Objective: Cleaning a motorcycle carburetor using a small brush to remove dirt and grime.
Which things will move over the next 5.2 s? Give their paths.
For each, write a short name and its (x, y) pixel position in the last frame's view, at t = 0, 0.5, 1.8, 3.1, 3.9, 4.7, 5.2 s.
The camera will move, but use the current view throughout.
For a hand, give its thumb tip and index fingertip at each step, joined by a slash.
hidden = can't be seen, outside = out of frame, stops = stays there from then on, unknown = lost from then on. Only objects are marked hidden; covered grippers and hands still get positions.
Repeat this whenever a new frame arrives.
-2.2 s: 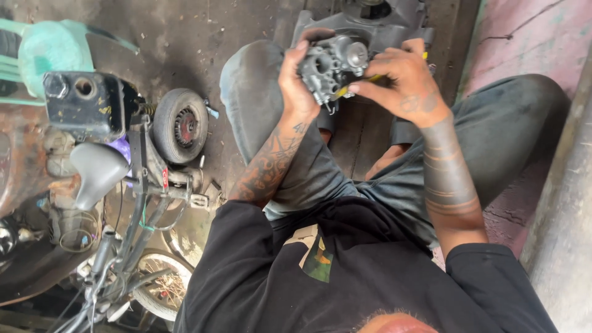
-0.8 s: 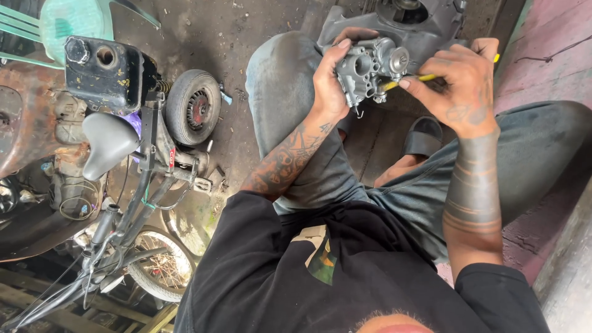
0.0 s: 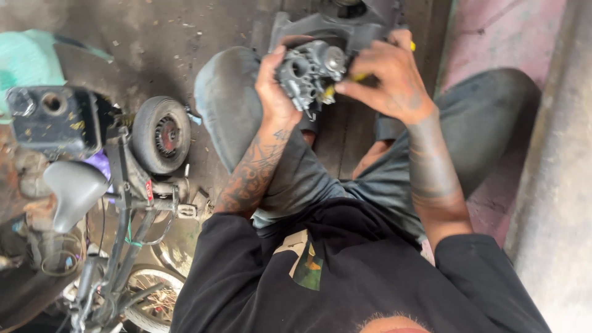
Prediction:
silver metal carburetor: (310, 74) (312, 70) (305, 73) (303, 71) (355, 57) (333, 61) (340, 92)
small yellow brush: (364, 74) (373, 70) (376, 66) (391, 67) (381, 90) (386, 85) (390, 82)
left hand: (277, 53)/(306, 40) (281, 51)/(308, 38) (273, 53)/(305, 40) (268, 52)/(300, 23) (326, 40)/(355, 38) (297, 50)/(338, 35) (321, 59)/(356, 58)
right hand: (338, 90)/(358, 86) (343, 87)/(362, 79) (346, 77)/(366, 74) (395, 36)/(381, 24) (359, 69)/(383, 40) (520, 37)/(518, 35) (384, 62)/(399, 70)

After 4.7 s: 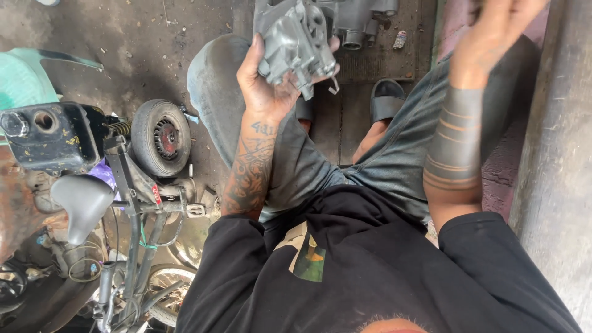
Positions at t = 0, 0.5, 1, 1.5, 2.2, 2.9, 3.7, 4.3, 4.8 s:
silver metal carburetor: (298, 46) (312, 79) (316, 70) (307, 76) (321, 81) (320, 90) (316, 81) (314, 74) (318, 72)
small yellow brush: (359, 65) (362, 61) (370, 56) (378, 52) (411, 11) (401, 27) (385, 33) (391, 18) (391, 19)
left hand: (257, 40)/(299, 17) (285, 46)/(323, 40) (277, 47)/(325, 38) (272, 51)/(320, 37) (288, 60)/(336, 49) (293, 65)/(338, 56) (286, 56)/(329, 46) (281, 50)/(320, 35) (283, 53)/(323, 37)
right hand: outside (352, 40)/(369, 46) unknown

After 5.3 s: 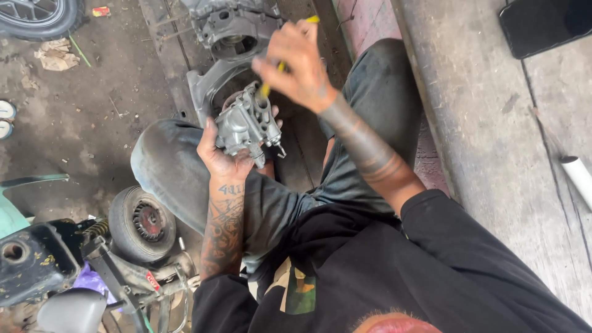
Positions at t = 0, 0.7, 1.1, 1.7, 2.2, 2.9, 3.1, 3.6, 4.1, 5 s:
silver metal carburetor: (246, 123) (246, 134) (244, 131) (239, 131) (237, 125) (246, 130) (245, 130) (239, 127) (236, 123) (235, 117)
small yellow brush: (284, 63) (278, 83) (291, 63) (279, 69) (282, 69) (279, 58) (278, 55) (271, 71) (274, 100) (273, 83)
left hand: (209, 120)/(245, 95) (211, 127)/(239, 99) (212, 129)/(240, 99) (204, 127)/(232, 97) (201, 124)/(229, 95) (212, 130)/(241, 99) (211, 130)/(240, 99) (204, 127)/(234, 95) (197, 127)/(222, 99) (205, 118)/(215, 103)

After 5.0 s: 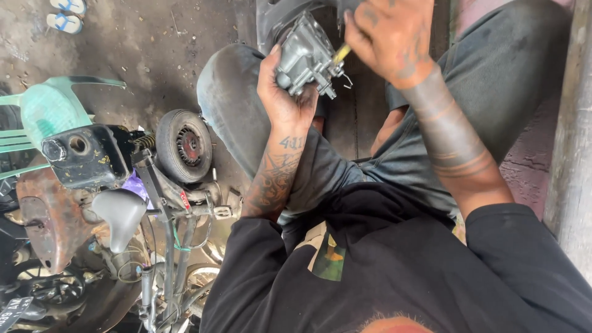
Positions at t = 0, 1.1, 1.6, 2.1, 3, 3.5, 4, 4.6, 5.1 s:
silver metal carburetor: (307, 58) (312, 56) (307, 57) (302, 52) (296, 52) (304, 62) (316, 71) (317, 69) (303, 66)
small yellow brush: (368, 24) (368, 19) (361, 29) (367, 29) (379, 30) (377, 38) (397, 29) outside outside
left hand: (274, 53)/(288, 36) (278, 52)/(293, 42) (276, 54)/(289, 35) (266, 40)/(296, 30) (259, 48)/(283, 28) (269, 47)/(289, 28) (283, 44)/(309, 24) (286, 50)/(314, 32) (282, 64)/(284, 30)
right hand: (346, 14)/(363, 30) (353, 13)/(361, 15) (346, 22)/(358, 27) (379, 0)/(393, 14) (349, 17)/(371, 33) (350, 6)/(375, 24) (346, 6)/(370, 20) outside/(378, 5) outside

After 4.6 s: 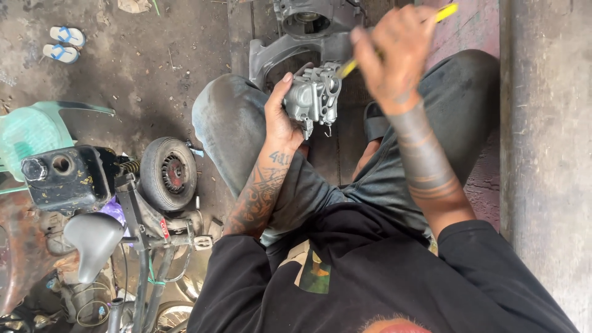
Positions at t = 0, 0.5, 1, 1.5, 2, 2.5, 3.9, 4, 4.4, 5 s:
silver metal carburetor: (313, 95) (301, 91) (299, 91) (297, 91) (293, 94) (290, 94) (302, 98) (304, 99) (299, 99) (291, 98)
small yellow brush: (393, 42) (405, 31) (366, 50) (370, 45) (374, 44) (374, 43) (366, 52) (355, 59) (359, 54) (349, 63)
left hand: (286, 77)/(311, 64) (282, 88)/(286, 60) (312, 99)/(285, 69) (314, 97)/(287, 75) (311, 101)/(282, 79) (305, 103)/(271, 78) (315, 107)/(292, 91) (318, 108)/(293, 92) (315, 107)/(296, 107) (310, 107)/(287, 112)
right hand: (354, 33)/(366, 45) (377, 11)/(391, 33) (334, 31)/(348, 52) (344, 26)/(353, 43) (347, 26)/(358, 47) (348, 25)/(359, 45) (342, 41)/(354, 53) (328, 53)/(342, 65) (341, 37)/(354, 54) (339, 44)/(347, 61)

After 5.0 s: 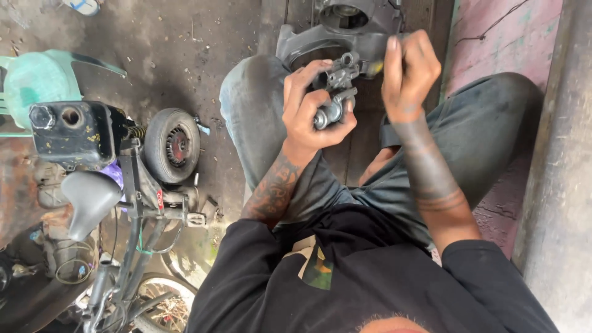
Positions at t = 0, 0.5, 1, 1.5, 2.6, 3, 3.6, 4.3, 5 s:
silver metal carburetor: (334, 88) (338, 91) (346, 93) (342, 94) (343, 93) (337, 112) (338, 94) stops
small yellow brush: (400, 63) (402, 66) (396, 65) (400, 61) (400, 66) (432, 47) (405, 73) (406, 63) (409, 66)
left hand: (351, 101)/(327, 102) (353, 105)/(330, 107) (361, 106)/(342, 104) (357, 106)/(332, 107) (354, 107)/(323, 112) (336, 137)/(311, 127) (350, 108)/(321, 112) (353, 100)/(325, 109) (354, 103)/(327, 112)
right hand: (394, 40)/(397, 60) (395, 41)/(399, 56) (386, 44)/(393, 59) (382, 43)/(388, 56) (386, 47)/(391, 58) (421, 27)/(416, 48) (378, 50)/(390, 67) (377, 43)/(388, 57) (383, 41)/(392, 55)

